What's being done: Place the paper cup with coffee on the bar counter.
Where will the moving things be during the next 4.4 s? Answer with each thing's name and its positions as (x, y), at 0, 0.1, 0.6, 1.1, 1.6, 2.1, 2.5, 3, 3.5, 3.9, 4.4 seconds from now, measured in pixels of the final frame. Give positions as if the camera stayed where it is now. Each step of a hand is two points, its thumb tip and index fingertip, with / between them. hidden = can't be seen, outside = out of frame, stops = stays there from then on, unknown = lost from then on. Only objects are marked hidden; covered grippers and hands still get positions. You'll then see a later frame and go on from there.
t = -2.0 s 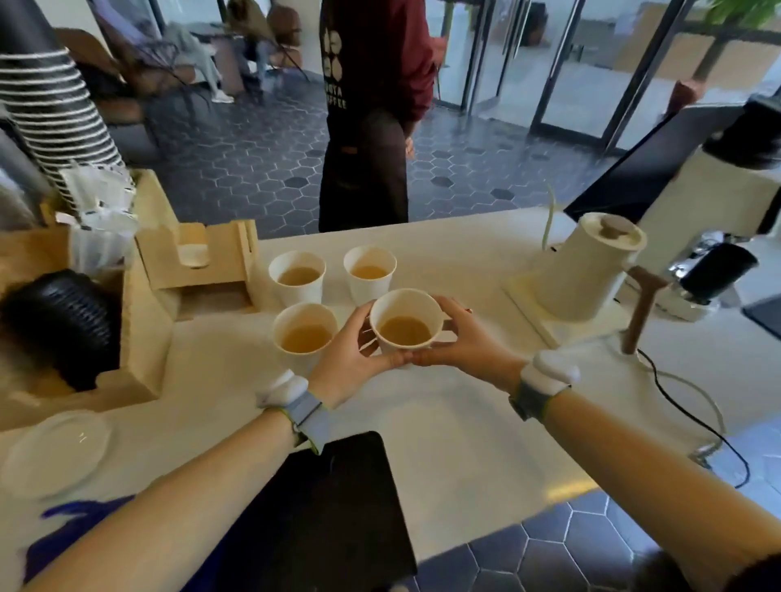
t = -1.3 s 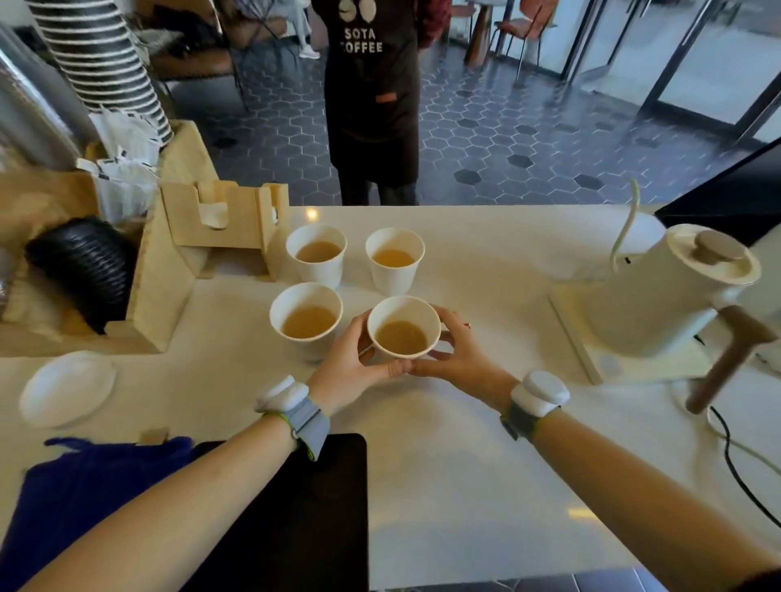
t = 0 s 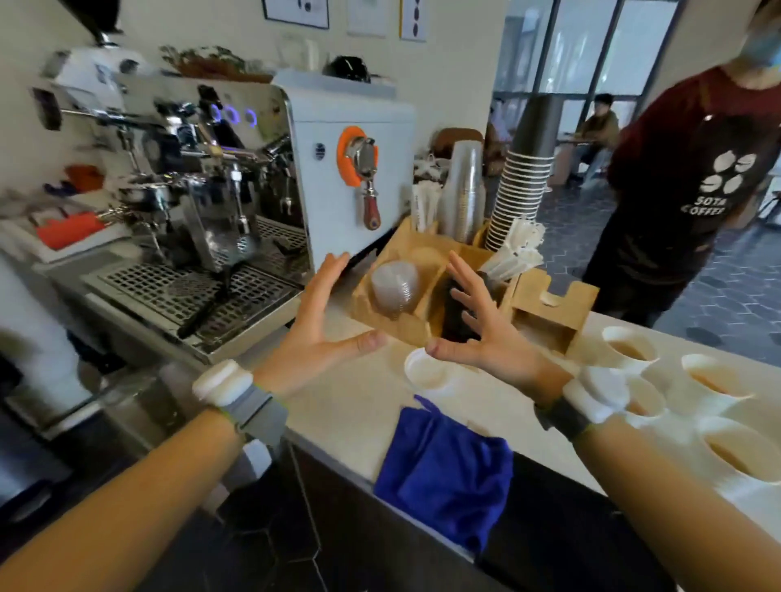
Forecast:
clear plastic cup: hidden hidden hidden (159, 237) (159, 237) (159, 237) (159, 237) (159, 237) (159, 237) (148, 225) (85, 196)
left hand: (386, 333)/(348, 250) (329, 333)/(295, 254) (29, 346)/outside outside outside outside/(12, 199) (66, 220)/(80, 194) (133, 223)/(150, 200) (141, 236)/(172, 219) (127, 232)/(159, 210) (55, 208)/(106, 188)
right hand: (425, 346)/(451, 255) (364, 342)/(391, 253) (86, 353)/(111, 266) outside outside/(28, 225) (32, 231)/(72, 198) (84, 227)/(127, 196) (130, 224)/(176, 200) (149, 243)/(191, 228) (140, 235)/(169, 223) (82, 214)/(116, 198)

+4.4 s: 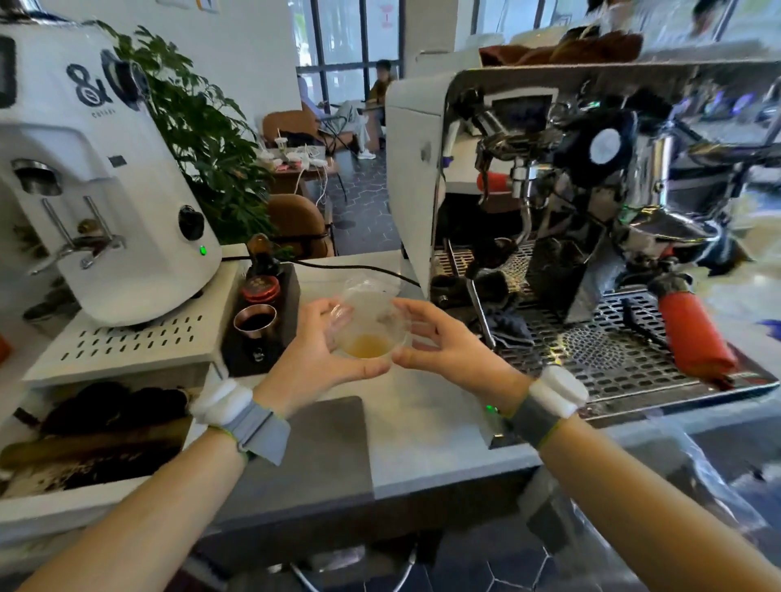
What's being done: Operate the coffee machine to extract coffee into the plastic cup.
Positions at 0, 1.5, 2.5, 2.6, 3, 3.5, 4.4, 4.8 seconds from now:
clear plastic cup: (365, 327) (631, 343) stops
left hand: (390, 370)/(346, 300) (647, 366)/(571, 326) (677, 248)/(640, 187) (718, 215)/(671, 153) outside (765, 2)/outside (732, 22)/outside (743, 18)/outside
right hand: (390, 358)/(394, 304) (663, 351)/(646, 317) outside/(779, 181) outside outside (768, 70)/(773, 30) (737, 105)/(763, 60) (738, 106)/(765, 59)

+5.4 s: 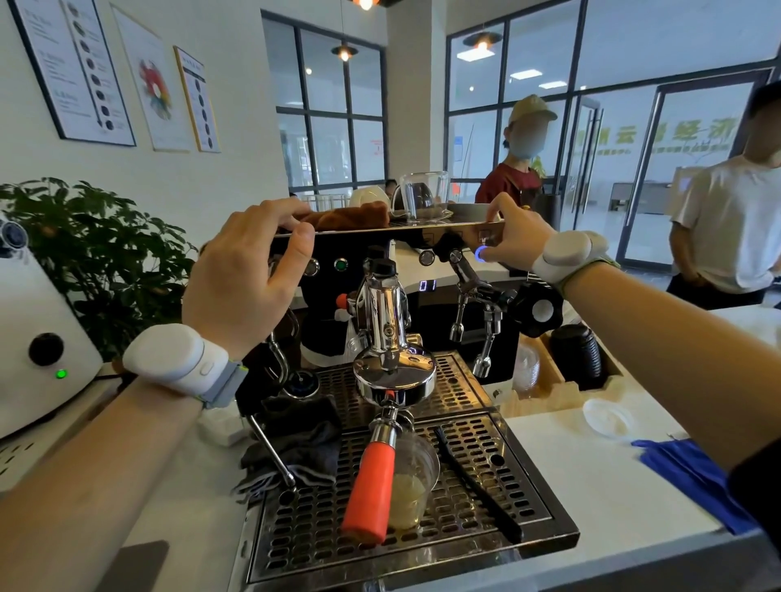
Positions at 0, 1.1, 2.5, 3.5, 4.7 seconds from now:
clear plastic cup: (410, 481) (410, 481) (410, 481) (410, 481) (421, 500)
left hand: (305, 226)/(303, 206) (306, 228)/(302, 209) (368, 346)/(347, 271) (377, 509)/(357, 429) (418, 541)/(403, 484)
right hand: (479, 254)/(490, 220) (478, 254)/(490, 220) (428, 300)/(446, 218) (413, 518)/(427, 413) (425, 537)/(433, 472)

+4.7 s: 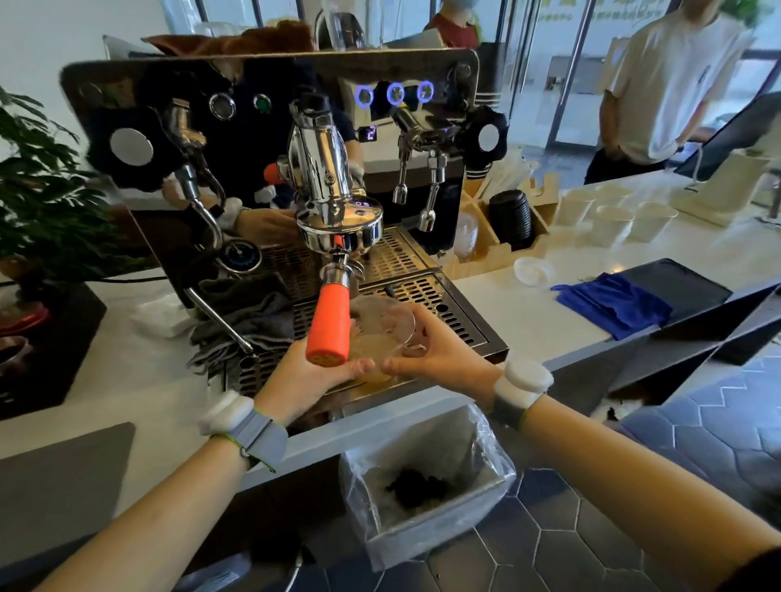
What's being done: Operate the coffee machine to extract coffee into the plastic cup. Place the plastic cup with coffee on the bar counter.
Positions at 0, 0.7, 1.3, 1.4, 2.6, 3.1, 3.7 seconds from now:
clear plastic cup: (377, 338) (616, 291) (736, 251) (733, 240) (683, 216) (672, 226) (664, 230)
left hand: (378, 366)/(360, 329) (626, 321)/(595, 276) (738, 270)/(720, 236) (736, 259)/(722, 225) (705, 224)/(664, 207) (693, 235)/(650, 218) (680, 240)/(638, 227)
right hand: (383, 365)/(386, 316) (627, 321)/(624, 272) (742, 273)/(754, 233) (740, 262)/(751, 226) (687, 231)/(681, 207) (679, 240)/(664, 220) (675, 241)/(659, 221)

